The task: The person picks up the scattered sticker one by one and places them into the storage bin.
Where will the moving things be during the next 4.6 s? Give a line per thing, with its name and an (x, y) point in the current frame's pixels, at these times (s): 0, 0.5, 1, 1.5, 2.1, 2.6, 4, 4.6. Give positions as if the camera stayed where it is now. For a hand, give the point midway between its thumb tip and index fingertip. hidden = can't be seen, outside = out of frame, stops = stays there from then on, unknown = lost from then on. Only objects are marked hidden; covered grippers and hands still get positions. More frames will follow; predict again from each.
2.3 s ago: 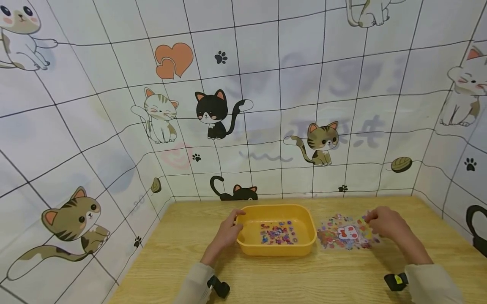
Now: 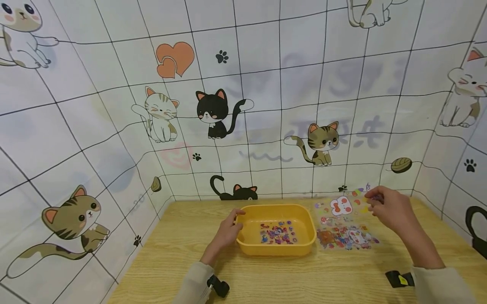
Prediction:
clear sticker sheet with white and red bow figure: (342, 206) (335, 205) (315, 207) (290, 208) (269, 217) (264, 222) (265, 231) (266, 232)
right hand: (371, 200) (365, 199) (341, 199) (313, 199) (286, 204) (278, 207) (292, 221) (291, 223)

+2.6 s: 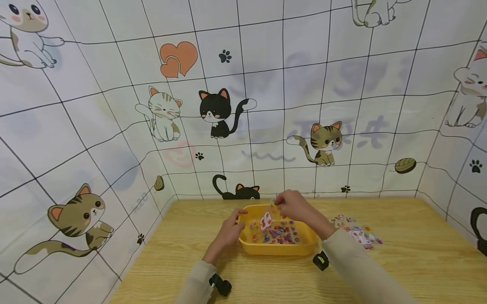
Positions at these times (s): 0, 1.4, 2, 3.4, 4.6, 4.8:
clear sticker sheet with white and red bow figure: (266, 221) (268, 231) stops
right hand: (280, 206) (295, 221) (294, 223) (295, 218) (335, 216) (340, 218)

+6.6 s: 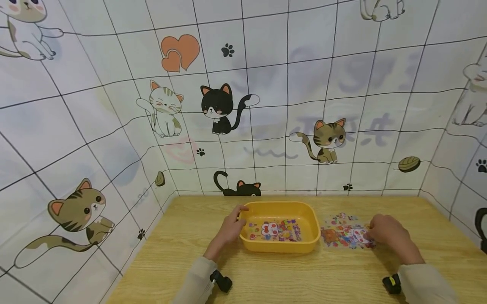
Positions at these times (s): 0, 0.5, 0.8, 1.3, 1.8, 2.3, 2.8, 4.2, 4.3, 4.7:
clear sticker sheet with orange bear and white cat: (351, 235) (351, 236) (351, 236) (351, 236) (351, 233) (354, 228) (359, 220) (352, 203) (349, 203) (337, 202)
right hand: (374, 236) (374, 237) (373, 234) (375, 234) (374, 228) (379, 222) (383, 213) (377, 200) (375, 200) (361, 200)

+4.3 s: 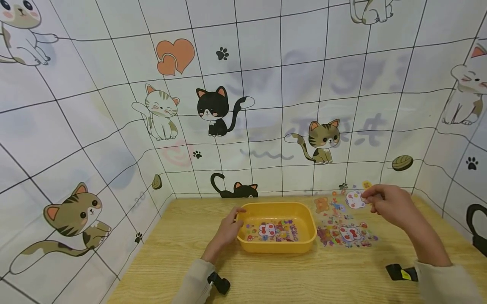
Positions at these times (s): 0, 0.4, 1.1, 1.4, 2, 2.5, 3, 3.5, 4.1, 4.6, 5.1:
clear sticker sheet with orange bear and white cat: (343, 202) (331, 201) (294, 208) (282, 212) (267, 221) (268, 226) (269, 227) stops
right hand: (369, 198) (355, 198) (313, 202) (299, 205) (281, 210) (282, 215) (285, 216) (289, 219) (290, 220) (290, 225) (290, 226)

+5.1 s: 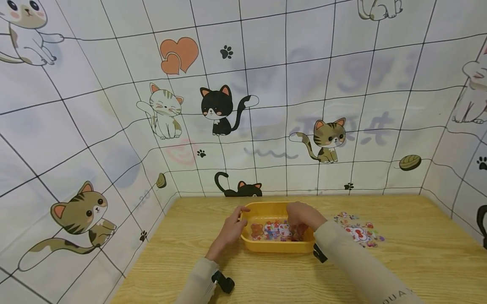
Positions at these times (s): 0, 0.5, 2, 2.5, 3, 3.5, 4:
right hand: (295, 226) (293, 226) (334, 216) (344, 217) (356, 223) (372, 233) (371, 236)

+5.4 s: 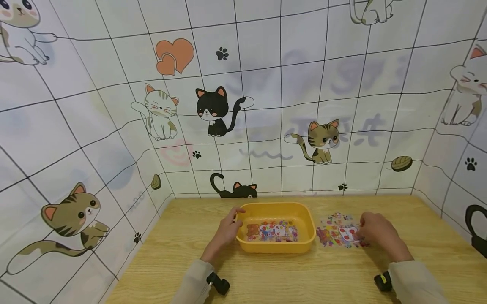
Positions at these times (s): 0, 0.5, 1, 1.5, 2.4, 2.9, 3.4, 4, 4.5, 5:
clear sticker sheet with white and red bow figure: (345, 232) (346, 232) (347, 229) (348, 225) (346, 212) (342, 210) (332, 203) (304, 198) (274, 207) (267, 219)

